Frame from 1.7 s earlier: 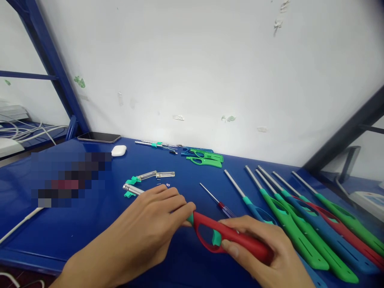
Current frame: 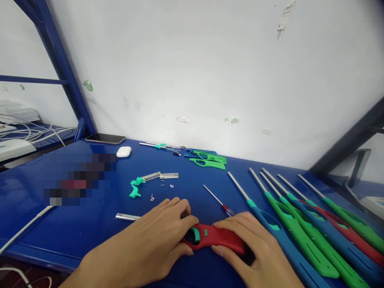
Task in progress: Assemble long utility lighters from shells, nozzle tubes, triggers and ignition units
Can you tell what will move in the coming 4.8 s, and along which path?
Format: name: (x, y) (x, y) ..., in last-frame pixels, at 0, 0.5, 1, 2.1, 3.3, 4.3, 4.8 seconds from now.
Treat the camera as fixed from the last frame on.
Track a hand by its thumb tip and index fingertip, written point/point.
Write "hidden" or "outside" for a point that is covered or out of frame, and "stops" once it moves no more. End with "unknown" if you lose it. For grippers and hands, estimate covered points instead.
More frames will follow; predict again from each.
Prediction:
small red-handled screwdriver: (224, 206) (224, 206) (224, 206) (227, 210) (261, 221) (272, 235) (262, 235)
tiny screw: hidden hidden hidden hidden (203, 194) (210, 215) (210, 217)
left hand: (185, 245)/(194, 236) (145, 190)/(155, 197) (141, 193)/(145, 200) (159, 190)/(156, 194) (198, 197)/(204, 200) (204, 213)/(214, 217) (205, 214)/(216, 214)
right hand: (216, 242)/(213, 231) (222, 233)/(219, 221) (222, 239)/(212, 233) (242, 216)/(234, 209) (269, 221)/(268, 225) (298, 234)/(275, 235) (290, 235)/(270, 237)

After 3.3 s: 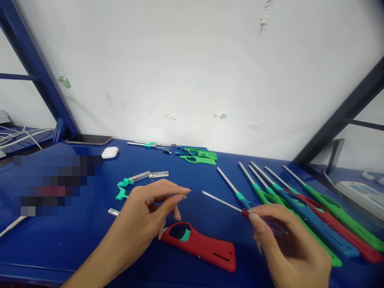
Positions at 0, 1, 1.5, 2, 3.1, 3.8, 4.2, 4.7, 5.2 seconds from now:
red utility lighter: (187, 238) (187, 238) (187, 238) (187, 238) (215, 251) (171, 231) (178, 229) (169, 230) (156, 238)
small red-handled screwdriver: (245, 213) (255, 225) (246, 226) (256, 233) hidden hidden hidden (261, 232) (243, 225)
tiny screw: (190, 190) (198, 211) (198, 213) (200, 221) hidden hidden hidden hidden hidden
left hand: (185, 194)/(192, 197) (192, 210)/(201, 213) (193, 210)/(203, 210) (189, 219)/(212, 195) (209, 240)/(231, 216) (233, 245)/(251, 218) (234, 241)/(252, 224) (226, 263)/(239, 244) (208, 254)/(219, 242)
right hand: (252, 212)/(252, 215) (277, 222)/(258, 225) (269, 224)/(254, 227) (282, 229)/(262, 231) unknown

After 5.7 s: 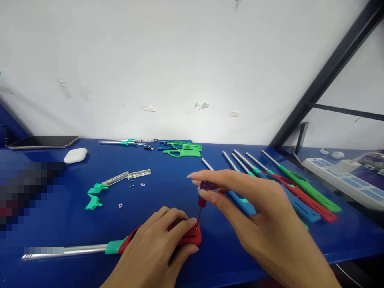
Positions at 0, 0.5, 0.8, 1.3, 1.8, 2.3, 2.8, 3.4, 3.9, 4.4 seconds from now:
small red-handled screwdriver: (202, 200) (208, 203) (212, 207) (211, 205) (217, 211) (224, 208) (226, 207) (217, 205) (211, 212) (214, 211)
left hand: (188, 241)/(199, 225) (188, 241)/(198, 227) (187, 238)/(198, 223) (186, 242)/(197, 223) (188, 241)/(199, 222) (186, 241)/(198, 225) (188, 225)/(202, 231) (190, 225)/(198, 237) (190, 223)/(203, 225) (190, 225)/(206, 225)
right hand: (205, 193)/(189, 180) (208, 200)/(197, 197) (210, 197)/(199, 192) (212, 198)/(197, 194) (226, 201)/(200, 194) (192, 193)/(242, 218) (182, 198)/(233, 216) (189, 203)/(219, 213) (209, 199)/(204, 209) (216, 199)/(205, 198)

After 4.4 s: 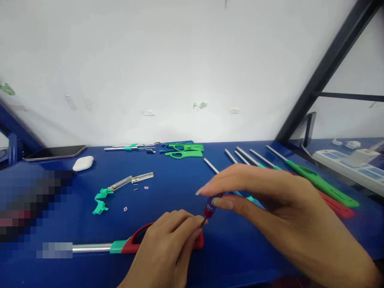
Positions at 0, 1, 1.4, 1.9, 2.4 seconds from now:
small red-handled screwdriver: (209, 211) (206, 218) (200, 209) (205, 198) (202, 213)
left hand: (192, 226)/(208, 226) (189, 228)/(204, 227) (192, 224)/(202, 232) (189, 229)/(203, 228) (188, 230)/(202, 235)
right hand: (211, 199)/(198, 198) (199, 218)/(188, 211) (200, 209)/(183, 191) (192, 202)/(207, 202) (196, 213)/(194, 208)

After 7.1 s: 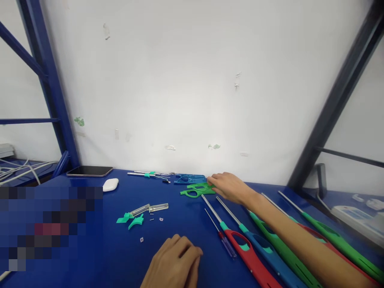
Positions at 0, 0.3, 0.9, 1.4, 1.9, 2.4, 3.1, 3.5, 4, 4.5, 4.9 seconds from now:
green lighter shell half: (199, 192) (195, 202) (184, 263) (178, 262) (178, 262) (178, 262) (178, 262) (178, 262) (178, 262) (172, 268) (169, 271)
metal nozzle tube with teal collar: (147, 175) (147, 175) (147, 175) (147, 175) (147, 175) (155, 184) (154, 217) (151, 229) (140, 257) (135, 268) (147, 265)
left hand: (188, 253)/(201, 255) (174, 234)/(185, 229) (143, 259)/(155, 251) (123, 210)/(128, 212) (120, 209)/(123, 212) (121, 211)/(125, 213) (148, 219)/(160, 214) (147, 234)/(162, 224) (131, 264)/(149, 258) (119, 272)/(140, 263) (142, 264)/(145, 271)
right hand: (211, 193)/(209, 185) (211, 199)/(206, 198) (188, 241)/(193, 236) (181, 185)/(181, 178) (164, 187)/(165, 181) (157, 188)/(159, 180) (162, 215)/(161, 208) (169, 230)/(163, 227) (165, 251)/(159, 262) (163, 255)/(158, 269) (165, 258)/(156, 273)

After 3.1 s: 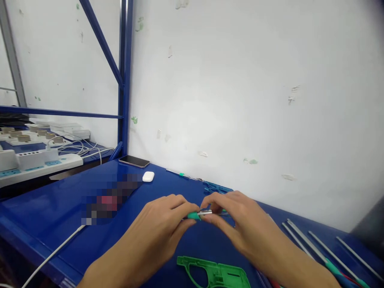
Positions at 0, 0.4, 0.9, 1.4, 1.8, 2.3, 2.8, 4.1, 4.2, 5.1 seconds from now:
green lighter shell half: (215, 272) (215, 272) (215, 272) (204, 274) (200, 276) (197, 275) (196, 274) (203, 267) (203, 267) (215, 280)
metal nozzle tube with teal collar: (193, 216) (189, 226) (176, 250) (169, 258) (179, 260) (181, 261) (182, 261) (182, 256) (182, 256) (182, 260)
left hand: (190, 216)/(200, 215) (186, 231)/(200, 226) (168, 253)/(184, 255) (156, 256)/(174, 256) (176, 258)/(178, 266) (171, 258)/(175, 267) (168, 258)/(174, 271) (167, 251)/(175, 264) (167, 252)/(175, 263) (170, 255)/(179, 257)
right hand: (203, 217)/(201, 210) (207, 234)/(201, 229) (197, 254)/(192, 262) (194, 258)/(188, 269) (195, 261)/(185, 272) (197, 262)/(186, 272) (196, 263)/(184, 269) (190, 274)/(182, 259) (190, 275)/(182, 258) outside/(221, 284)

